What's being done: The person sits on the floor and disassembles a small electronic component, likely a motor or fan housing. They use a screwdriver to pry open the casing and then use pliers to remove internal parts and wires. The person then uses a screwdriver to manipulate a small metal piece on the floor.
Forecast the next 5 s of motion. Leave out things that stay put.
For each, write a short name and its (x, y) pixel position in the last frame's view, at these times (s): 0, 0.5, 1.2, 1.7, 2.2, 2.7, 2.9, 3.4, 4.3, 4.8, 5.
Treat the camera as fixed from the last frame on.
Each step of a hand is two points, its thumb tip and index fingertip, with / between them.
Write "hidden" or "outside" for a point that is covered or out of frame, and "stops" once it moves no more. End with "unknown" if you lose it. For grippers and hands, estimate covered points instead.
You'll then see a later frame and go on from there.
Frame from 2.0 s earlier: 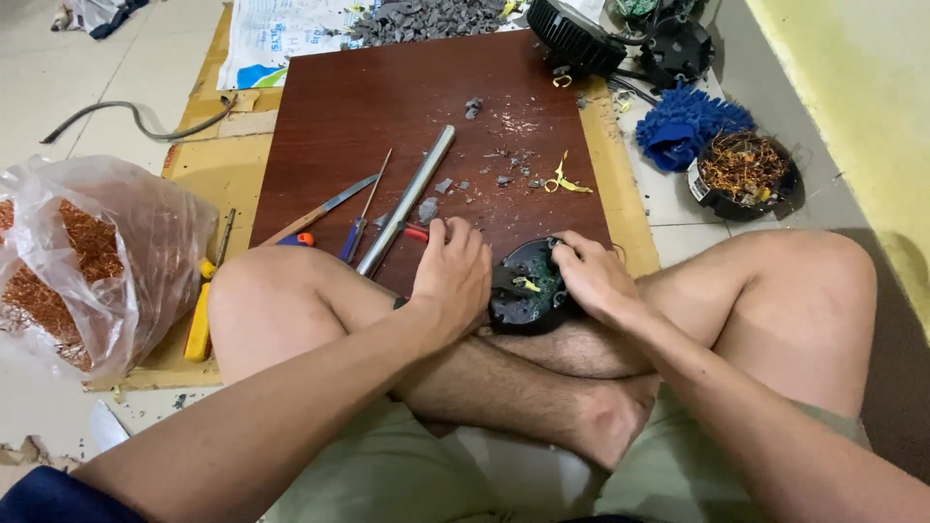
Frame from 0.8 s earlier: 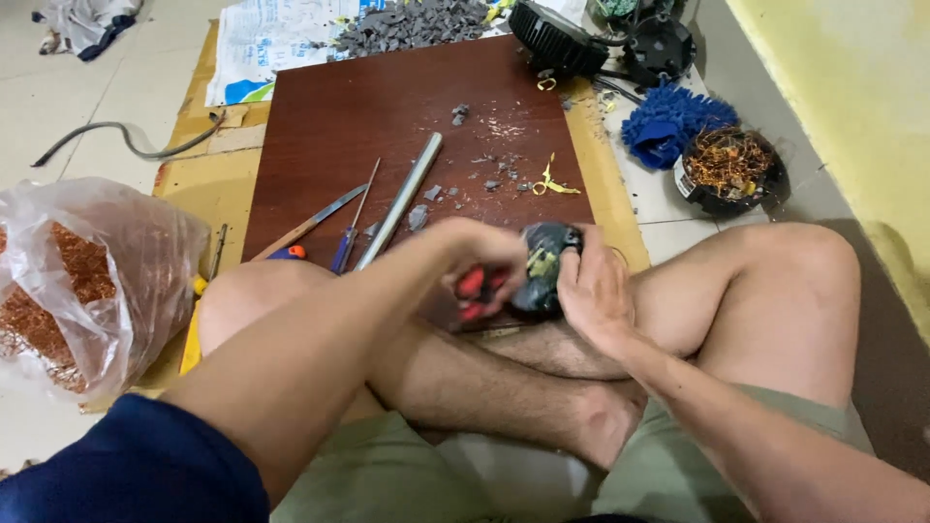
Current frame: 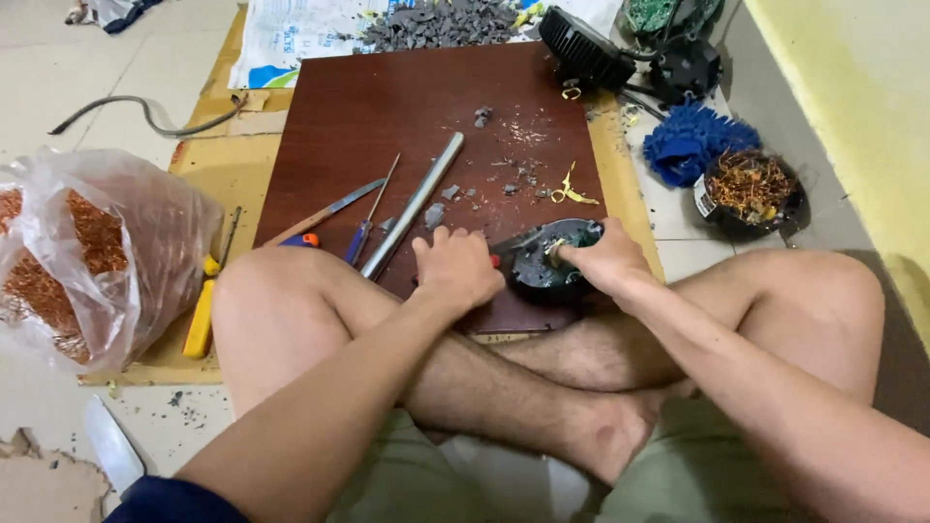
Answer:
round black housing with green circuit board: (555, 261) (554, 274) (559, 277) (554, 279) (560, 279) (547, 278) (542, 278) (542, 279) (540, 280) (551, 276) (552, 275)
red and black pliers: (494, 253) (431, 271) (448, 252) (448, 252) (448, 252) (448, 252) (448, 252) (448, 252) (459, 261) (454, 249) (464, 251)
small transformer with yellow tape: (555, 253) (550, 265) hidden hidden hidden (538, 274) (537, 276) (534, 275) (525, 274) (542, 266) (545, 266)
left hand: (491, 265)/(473, 250) (491, 259)/(489, 237) (543, 279)/(545, 268) (541, 287)/(544, 271) (532, 289)/(546, 276) (527, 299)/(533, 264) (526, 299)/(520, 277) (520, 295)/(517, 277) (478, 274)/(451, 252) (459, 277)/(434, 269) (456, 255)/(435, 247)
right hand: (558, 251)/(593, 229) (558, 276)/(575, 236) (563, 270)/(573, 237) (559, 272)/(563, 241) (565, 272)/(566, 238) (563, 298)/(563, 261) (573, 301)/(565, 269) (573, 275)/(571, 268) (525, 278)/(561, 235) (542, 259)/(575, 239) (547, 256)/(581, 235)

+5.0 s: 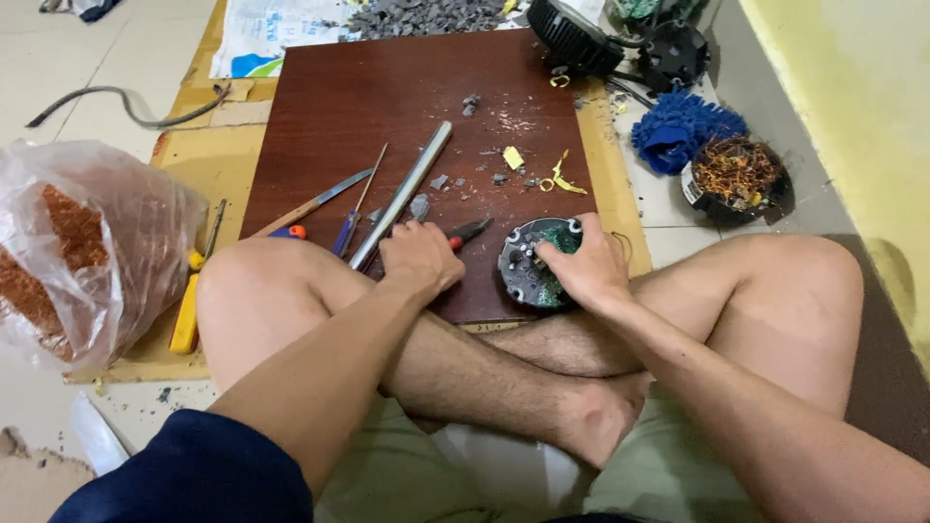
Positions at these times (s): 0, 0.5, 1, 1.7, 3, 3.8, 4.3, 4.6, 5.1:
round black housing with green circuit board: (542, 263) (530, 268) (534, 268) (532, 278) (575, 233) (565, 239) (565, 249) (570, 257) (568, 262)
red and black pliers: (453, 241) (456, 221) (463, 245) (459, 272) (532, 260) (470, 192) (483, 229) (491, 288) (486, 263)
small transformer with yellow tape: (535, 254) (524, 260) (523, 259) (520, 268) hidden hidden hidden hidden hidden
left hand: (446, 245)/(425, 237) (445, 244)/(440, 211) (465, 288)/(455, 232) (489, 280)/(462, 262) (556, 240)/(567, 268) (472, 205)/(448, 203) (512, 251)/(495, 218) (529, 281)/(507, 276) (511, 272)/(503, 250)
right hand: (537, 245)/(571, 223) (552, 240)/(553, 219) (551, 233)/(553, 221) (530, 230)/(556, 245) (608, 202)/(611, 206) (594, 194)/(601, 194) (588, 194)/(596, 202) (563, 210)/(579, 203) (569, 210)/(576, 212)

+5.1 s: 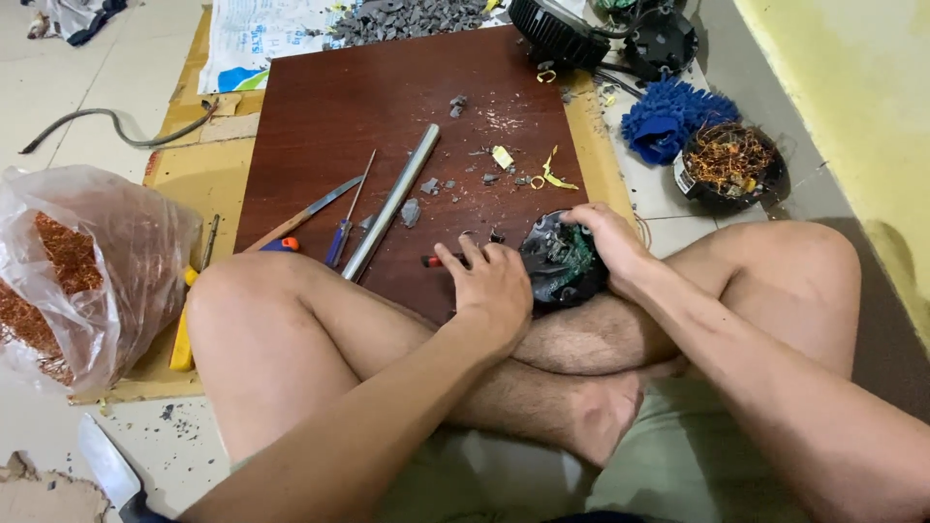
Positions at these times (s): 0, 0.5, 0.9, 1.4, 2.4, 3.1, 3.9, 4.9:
round black housing with green circuit board: (562, 259) (565, 258) (582, 237) (568, 241) (567, 184) (567, 184) (655, 192) (656, 193)
red and black pliers: (480, 264) (486, 272) (511, 297) (538, 319) (515, 308) (379, 219) (342, 218) (348, 222)
small transformer with yellow tape: hidden hidden hidden hidden (540, 243) (552, 250) (636, 220) (507, 280)
left hand: (506, 272)/(498, 250) (517, 272)/(502, 256) (549, 275)/(533, 291) (565, 290)/(582, 308) (538, 311)/(539, 318) (393, 216)/(364, 228) (362, 222)/(324, 224) (504, 280)/(501, 267)
right hand: (561, 206)/(570, 208) (565, 212)/(571, 208) (581, 202)/(595, 181) (581, 212)/(583, 190) (545, 250)/(530, 221) (553, 249)/(549, 240) (679, 188)/(637, 214) (508, 284)/(508, 268)

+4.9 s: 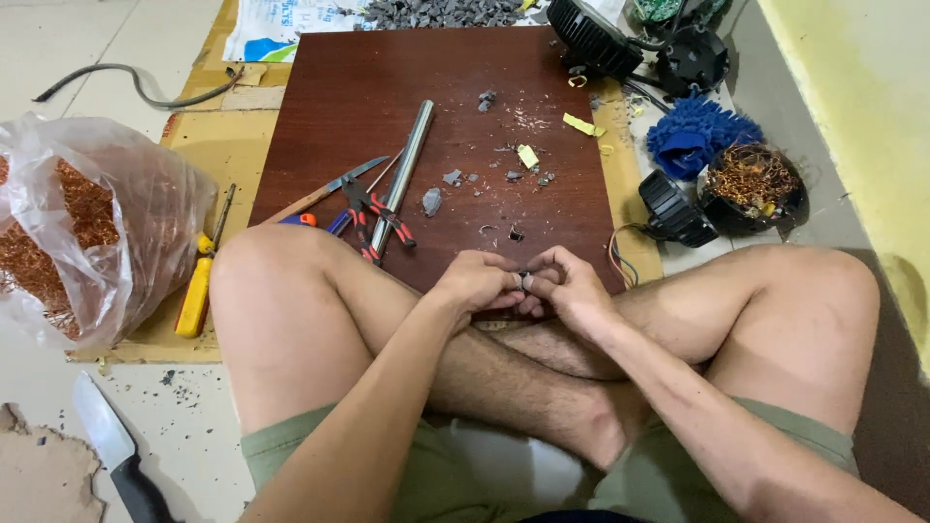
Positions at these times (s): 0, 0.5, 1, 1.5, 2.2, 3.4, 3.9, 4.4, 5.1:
red and black pliers: (368, 208) (368, 208) (368, 208) (368, 208) (368, 208) (368, 208) (368, 208) (359, 202) (321, 192)
orange and blue screwdriver: (298, 221) (298, 221) (298, 221) (298, 221) (298, 221) (299, 221) (508, 222) (584, 213) (569, 209)
small transformer with yellow tape: (523, 280) (526, 270) (524, 268) (522, 275) (521, 275) (509, 244) stops
left hand: (521, 280)/(516, 267) (523, 265)/(515, 252) (522, 283)/(518, 254) (522, 277)/(517, 254) (520, 282)/(519, 259) (309, 216)/(303, 214) (527, 227)/(505, 210) (433, 242)/(388, 205) (501, 254)/(504, 240)
right hand: (524, 284)/(524, 268) (531, 271)/(529, 258) (535, 267)/(531, 261) (529, 279)/(528, 262) (518, 279)/(525, 263) (538, 266)/(542, 252) (515, 271)/(522, 271) (547, 241)/(556, 250) (536, 239)/(542, 237)

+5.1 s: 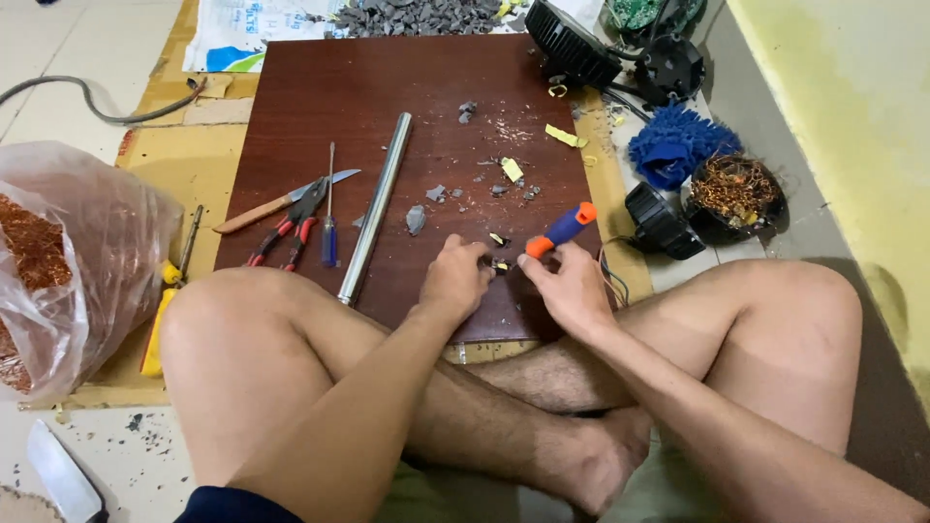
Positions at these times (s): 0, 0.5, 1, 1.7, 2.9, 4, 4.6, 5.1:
silver metal rod: (376, 208) (376, 208) (376, 208) (376, 203) (518, 220) (506, 252) (506, 224) (506, 254)
orange and blue screwdriver: (559, 232) (526, 220) (517, 223) (507, 234) hidden (520, 264) (511, 252) (522, 260)
left hand: (490, 275)/(492, 259) (496, 290)/(497, 262) (490, 284)/(496, 265) (363, 238)/(356, 238) (513, 292)/(483, 303) (507, 303)/(476, 318) (503, 289)/(475, 302) (500, 297)/(474, 311)
right hand: (526, 262)/(532, 259) (506, 254)/(511, 251) (505, 257)/(512, 254) (500, 262)/(508, 257) (504, 249)/(499, 263) (514, 285)/(520, 273) (512, 269)/(520, 264) (508, 272)/(526, 264)

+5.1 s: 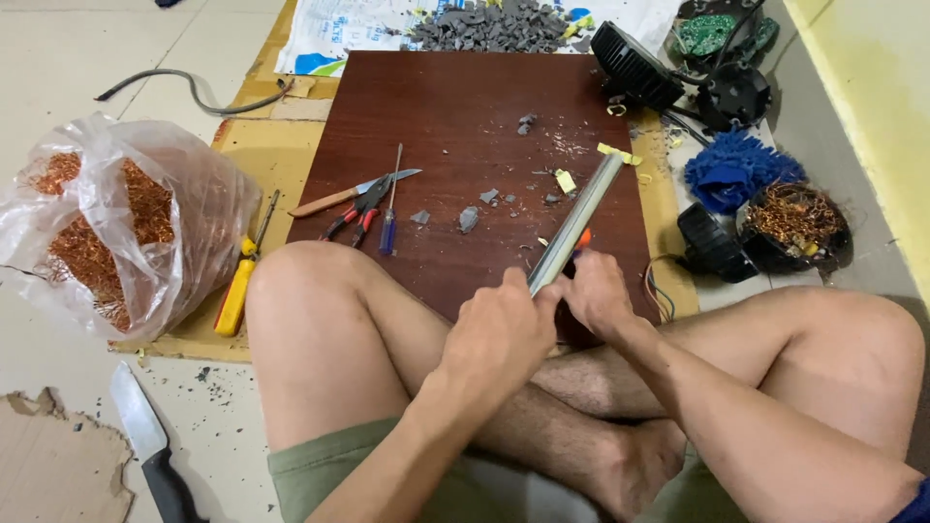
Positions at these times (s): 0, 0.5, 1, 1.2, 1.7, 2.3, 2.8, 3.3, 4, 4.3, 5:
silver metal rod: (561, 247) (496, 223) stops
orange and blue screwdriver: (581, 245) (645, 249) (619, 239) stops
left hand: (550, 289)/(521, 302) (499, 248)/(475, 247) (514, 265)/(505, 260) (532, 293)/(524, 279) (553, 297)/(551, 279) (549, 302)/(547, 288) (543, 288)/(545, 282) (547, 305)/(550, 288) (551, 303)/(549, 289) (553, 293)/(548, 289) (549, 294)/(545, 291)
right hand: (553, 275)/(571, 270) (595, 266)/(616, 274) (539, 292)/(554, 275) (551, 288)/(561, 270) (551, 305)/(558, 283) (565, 293)/(565, 294) (557, 296)/(553, 280) (565, 292)/(561, 288) (561, 295)/(556, 279) (572, 290)/(566, 281) (563, 296)/(556, 284)

